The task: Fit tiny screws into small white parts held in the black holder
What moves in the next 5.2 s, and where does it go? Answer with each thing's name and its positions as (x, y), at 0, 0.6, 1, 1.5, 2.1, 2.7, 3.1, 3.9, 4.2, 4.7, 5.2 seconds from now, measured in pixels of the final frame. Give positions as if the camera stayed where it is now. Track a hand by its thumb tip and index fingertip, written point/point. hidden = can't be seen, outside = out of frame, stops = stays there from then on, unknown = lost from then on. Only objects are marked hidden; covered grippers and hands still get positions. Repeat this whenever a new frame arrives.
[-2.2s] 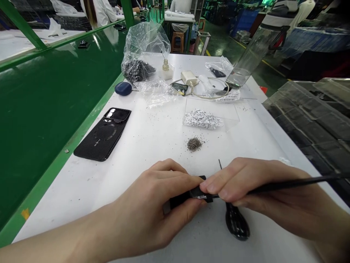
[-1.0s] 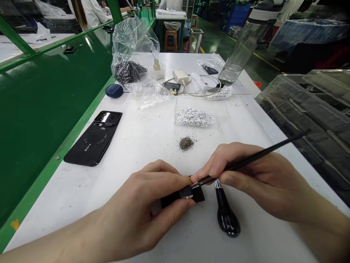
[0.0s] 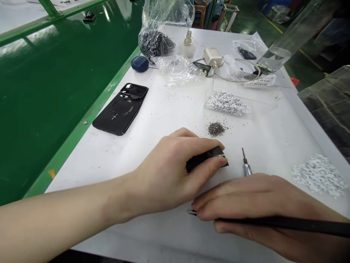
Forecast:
black tweezers: (273, 222) (269, 220) (268, 219) (266, 221) (272, 222) (271, 221) hidden outside outside outside outside
black holder with flat base: (208, 156) (207, 158) (208, 159) (207, 159) (207, 159) (207, 159) (212, 166) (222, 178) stops
left hand: (225, 157)/(222, 172) (226, 160)/(222, 172) (224, 161)/(225, 160) (225, 163)/(226, 160) (224, 162)/(224, 167) (225, 161)/(224, 169) (222, 170)/(235, 174) (227, 183)/(254, 189) (225, 186)/(251, 192) (230, 183)/(248, 190) (229, 184)/(243, 194)
right hand: (213, 239)/(194, 232) (214, 233)/(194, 226) (215, 237)/(202, 234) (214, 239)/(197, 236) (211, 236)/(198, 233) (212, 238)/(196, 233) (293, 183)/(280, 180) (272, 188)/(266, 185) (269, 190)/(264, 185) stops

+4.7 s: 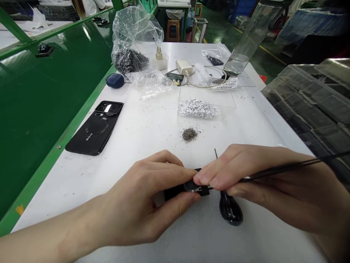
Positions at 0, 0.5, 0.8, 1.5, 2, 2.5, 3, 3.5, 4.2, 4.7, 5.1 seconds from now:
black tweezers: (273, 171) (273, 171) (273, 171) (270, 170) (271, 166) (275, 170) (275, 166) (275, 167) (274, 188) (295, 129) (243, 132)
left hand: (196, 191)/(212, 195) (195, 192)/(208, 199) (195, 192)/(208, 198) (196, 194)/(204, 203) (196, 192)/(207, 200) (195, 194)/(209, 202) (194, 194)/(211, 200) (194, 195)/(204, 203) (196, 193)/(203, 204) (194, 190)/(209, 188) (191, 189)/(207, 194)
right hand: (219, 194)/(210, 194) (218, 194)/(209, 195) (218, 195)/(208, 195) (218, 191)/(209, 192) (218, 189)/(207, 188) (218, 192)/(209, 192) (220, 194)/(209, 191) (219, 192)/(208, 190) (225, 204)/(211, 208) (224, 142)/(223, 143) (208, 139)/(204, 138)

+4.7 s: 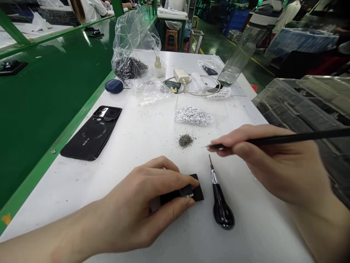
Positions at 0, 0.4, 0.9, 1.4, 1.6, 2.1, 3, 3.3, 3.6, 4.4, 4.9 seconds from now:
black tweezers: (276, 140) (235, 140) (235, 139) (238, 139) (265, 144) (258, 179) (257, 175) (260, 176) (259, 174) (295, 154) (230, 165)
left hand: (190, 196)/(204, 193) (187, 194)/(202, 199) (186, 197)/(210, 194) (187, 195)/(204, 191) (189, 196)/(200, 191) (188, 197)/(204, 204) (190, 197)/(204, 205) (190, 199)/(201, 202) (190, 198)/(205, 200) (190, 197)/(203, 189) (190, 198)/(202, 189)
right hand: (217, 149)/(216, 151) (204, 145)/(200, 144) (203, 144)/(198, 144) (206, 144)/(201, 144) (217, 159)/(214, 157) (214, 204)/(203, 197) (212, 201)/(202, 197) (215, 204)/(208, 200) (213, 200)/(205, 198) (232, 156)/(233, 161) (225, 158)/(216, 157)

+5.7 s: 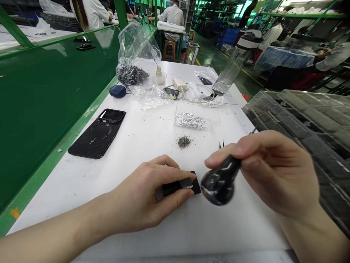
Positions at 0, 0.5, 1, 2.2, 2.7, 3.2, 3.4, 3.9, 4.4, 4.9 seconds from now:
awl with black bulb handle: (227, 172) (216, 173) (216, 176) stops
black holder with flat base: (183, 186) (180, 186) (179, 186) (181, 181) (181, 181) (181, 181) (183, 183) (177, 178) (176, 182) (185, 184)
left hand: (188, 189)/(202, 193) (188, 189)/(198, 198) (183, 188)/(200, 193) (190, 186)/(210, 189) (198, 98)/(191, 89) (198, 174)/(203, 159) (186, 182)/(196, 172) (190, 179)/(197, 178) (188, 184)/(201, 182) (189, 187)/(204, 178)
right hand: (228, 162)/(231, 158) (215, 170)/(215, 162) (214, 174)/(213, 168) (229, 134)/(222, 134) (234, 145)/(233, 145) (231, 138)/(228, 141) (224, 149)/(218, 155) (201, 175)/(191, 184) (192, 179)/(189, 184) (214, 145)/(218, 145)

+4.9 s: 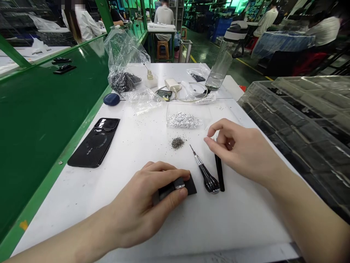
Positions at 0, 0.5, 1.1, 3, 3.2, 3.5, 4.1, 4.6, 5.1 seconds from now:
black tweezers: (219, 167) (219, 162) (219, 134) (218, 141) stops
left hand: (181, 188)/(196, 178) (182, 188)/(198, 180) (180, 191)/(202, 174) unknown
right hand: (206, 143)/(209, 143) (205, 137)/(207, 141) (190, 137)/(184, 136) (192, 146)/(188, 145) stops

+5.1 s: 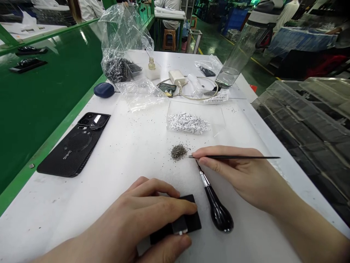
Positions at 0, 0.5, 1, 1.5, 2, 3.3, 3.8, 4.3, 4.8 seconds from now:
black tweezers: (234, 157) (235, 157) (235, 157) (236, 157) (237, 157) (280, 221) (270, 228) (273, 236) (286, 235)
left hand: (184, 233)/(215, 212) (184, 236)/(211, 213) (184, 236)/(213, 215) (179, 232)/(214, 211) (183, 235)/(211, 214) (187, 233)/(201, 244) (187, 236)/(200, 244) (189, 235)/(197, 246) (186, 234)/(196, 245)
right hand: (198, 158)/(192, 157) (198, 159)/(192, 158) (198, 158)/(192, 157) (198, 159)/(193, 158) (198, 158)/(193, 158) (203, 237)/(198, 257) (204, 253)/(198, 258) (205, 260)/(199, 261) (207, 260)/(197, 261)

